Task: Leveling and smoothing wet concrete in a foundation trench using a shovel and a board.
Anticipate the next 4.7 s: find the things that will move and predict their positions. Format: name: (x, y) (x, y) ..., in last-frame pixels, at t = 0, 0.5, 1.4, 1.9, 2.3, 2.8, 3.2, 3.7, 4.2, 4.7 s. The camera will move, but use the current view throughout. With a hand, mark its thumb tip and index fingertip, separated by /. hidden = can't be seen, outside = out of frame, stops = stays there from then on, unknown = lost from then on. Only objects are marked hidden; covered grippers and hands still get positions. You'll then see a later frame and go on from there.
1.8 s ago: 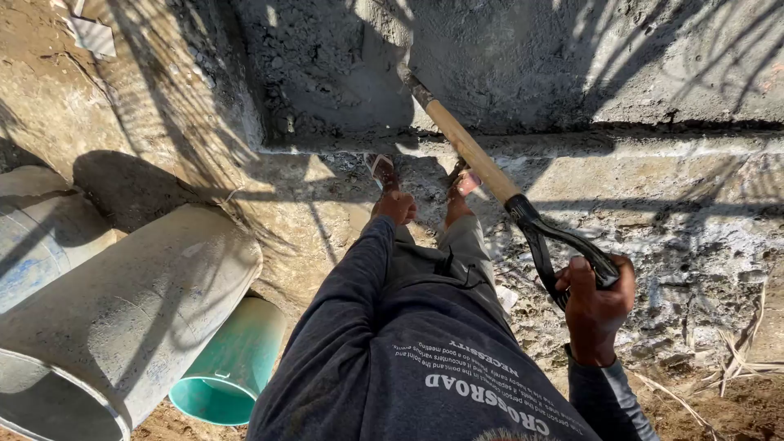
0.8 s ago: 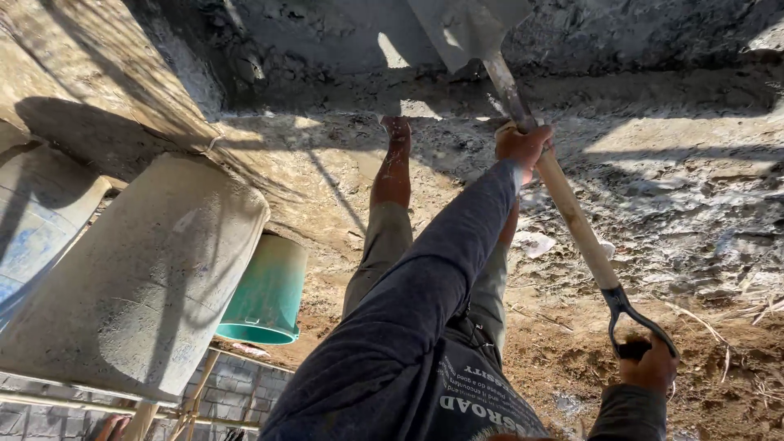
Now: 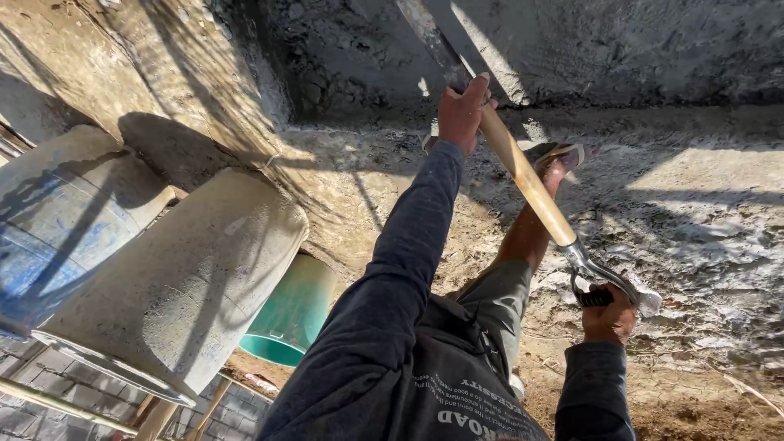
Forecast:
shovel with wooden shaft and black D-grip: (506, 151) (386, 96) (482, 139) (494, 168) (355, 102) (564, 243) (531, 126) (490, 144) (496, 200) (376, 123)
left hand: (483, 80)/(484, 86) outside (455, 81)/(453, 86) (469, 105)/(466, 105) outside (564, 194)/(551, 187) (520, 65)/(508, 69) (468, 75)/(445, 70) (475, 124)/(465, 126) outside
right hand: (613, 283)/(615, 282) (539, 327)/(561, 317) (587, 247)/(598, 242) (595, 299)/(597, 294) (504, 314)/(519, 302) (640, 401)/(634, 398) (618, 259)/(626, 256) (576, 265)/(585, 259) (588, 350)/(590, 337) (503, 339)/(528, 329)

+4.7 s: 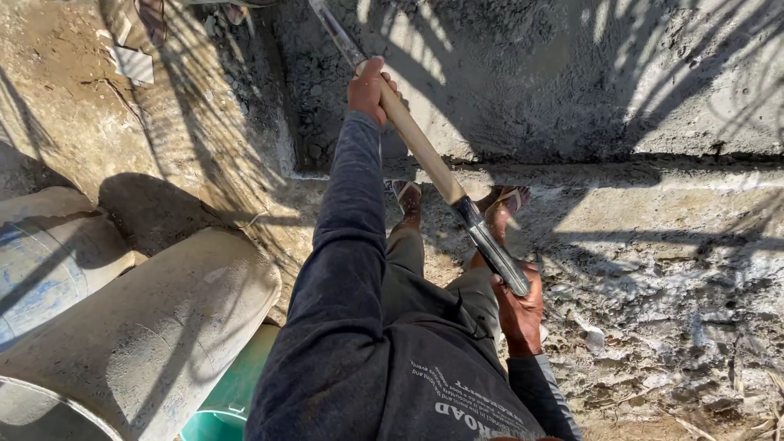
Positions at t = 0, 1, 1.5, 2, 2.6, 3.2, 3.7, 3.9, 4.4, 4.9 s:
shovel with wooden shaft and black D-grip: (409, 131) (491, 232) (460, 239) (421, 233) (398, 239) (399, 240) (407, 242) (410, 241) (406, 238) (416, 240)
left hand: (378, 59)/(381, 67) (476, 190)/(479, 195) (381, 210)/(387, 211) (368, 216)/(375, 219) (367, 210)/(367, 216) (370, 220)/(375, 220) (369, 214)/(374, 214) (368, 217)/(373, 217) (368, 218)/(371, 217) (398, 193)/(403, 197)
right hand: (501, 282)/(518, 272) (592, 366)/(597, 363) (583, 349)/(577, 339) (556, 314)/(559, 308) (521, 311)/(527, 300) (518, 314)/(521, 307) (523, 315)/(527, 306) (526, 317)/(532, 307) (521, 314)/(527, 301) (515, 344)/(522, 329)

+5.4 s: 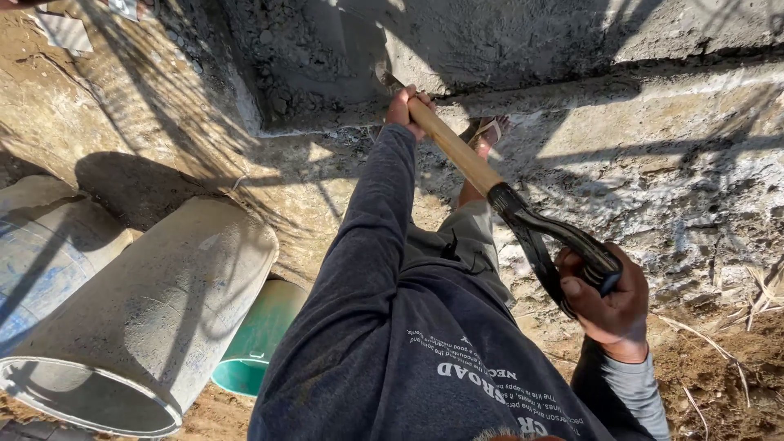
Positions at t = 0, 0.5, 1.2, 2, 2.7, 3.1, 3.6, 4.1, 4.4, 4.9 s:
shovel with wooden shaft and black D-grip: (450, 143) (536, 151) (427, 146) (455, 144) (403, 113) (379, 118) (492, 159) (395, 80) (355, 69) (465, 168)
left hand: (406, 87)/(416, 90) (510, 125)/(508, 128) (407, 114)/(398, 119) (438, 108)/(437, 114) (377, 70)/(379, 75) (346, 70)/(346, 77) (485, 126)/(481, 128) (378, 45)/(370, 44) (318, 24)/(323, 25) (433, 118)/(439, 118)
right hand: (567, 278)/(571, 262) (694, 220)/(714, 218) (524, 200)/(526, 202) (526, 227)/(538, 213) (497, 195)/(508, 191) (479, 222)/(486, 213) (575, 248)/(583, 250) (480, 158)/(490, 156) (476, 174)/(480, 168) (590, 289)/(588, 283)

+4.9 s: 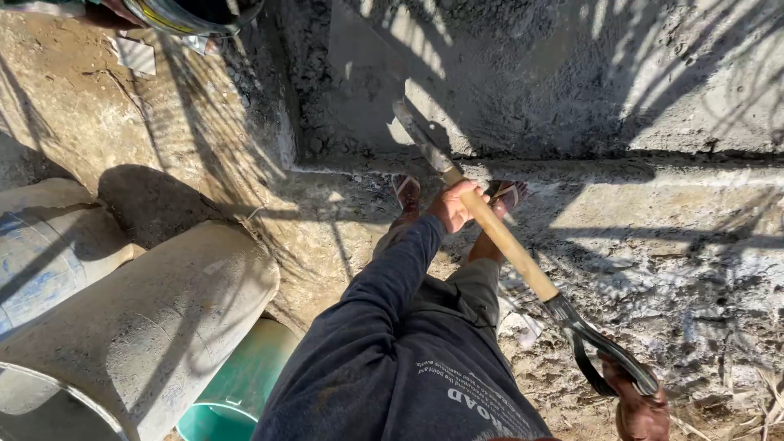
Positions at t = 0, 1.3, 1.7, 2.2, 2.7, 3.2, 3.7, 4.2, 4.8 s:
shovel with wooden shaft and black D-grip: (495, 229) (417, 233) (411, 295) (448, 264) (459, 273) (456, 286) (454, 285) (453, 285) (453, 278)
left hand: (469, 179)/(473, 180) (358, 243)/(363, 246) (376, 219)/(378, 224) (474, 266)/(475, 229) (465, 255)/(482, 225) (482, 255)/(479, 227) (477, 254)/(474, 226) (475, 248)/(472, 224) (479, 245)/(478, 225)
right hand: (614, 369)/(612, 362) (545, 323)/(582, 299) (489, 370)/(513, 332) (491, 389)/(517, 341) (490, 392)/(526, 347) (462, 425)/(471, 405) (458, 421)/(467, 405) (457, 424)/(466, 410) (473, 412)/(482, 394)

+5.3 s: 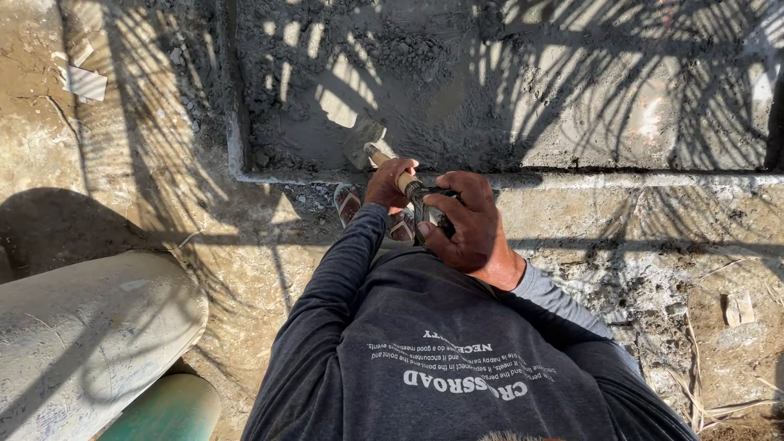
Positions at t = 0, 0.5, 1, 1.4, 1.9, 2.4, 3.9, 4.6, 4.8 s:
shovel with wooden shaft and black D-grip: (397, 175) (394, 175) (399, 175) (399, 174) (397, 175) (396, 172) (376, 162) (309, 122) (298, 120)
left hand: (417, 187)/(414, 164) (412, 190)/(412, 163) (410, 195)/(411, 164) (410, 195)/(411, 163) (412, 196)/(412, 162) (417, 186)/(412, 160) (359, 257)/(348, 254) (274, 250)/(271, 252) (234, 220)/(240, 224)
right hand: (423, 226)/(429, 201) (421, 225)/(426, 201) (419, 228)/(425, 202) (420, 228)/(426, 204) (418, 224)/(425, 200) (424, 218)/(429, 195) (449, 185)/(451, 181) (397, 120)/(404, 113) (384, 125)/(388, 111)

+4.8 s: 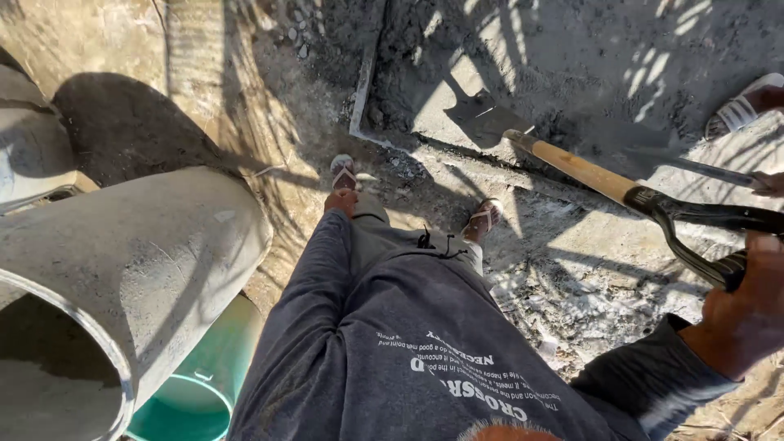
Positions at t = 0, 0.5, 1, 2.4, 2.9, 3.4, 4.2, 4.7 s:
shovel with wooden shaft and black D-grip: (581, 169) (558, 193) (531, 157) (382, 220) (329, 223) (341, 144) outside outside
left hand: (357, 192)/(358, 195) (321, 170)/(324, 173) (291, 120)/(291, 122) (424, 169)/(415, 190) (354, 201)/(349, 203) (374, 113)/(367, 114) outside outside
right hand: (761, 248)/(758, 226) (695, 263)/(670, 259) (598, 273)/(617, 264) unknown

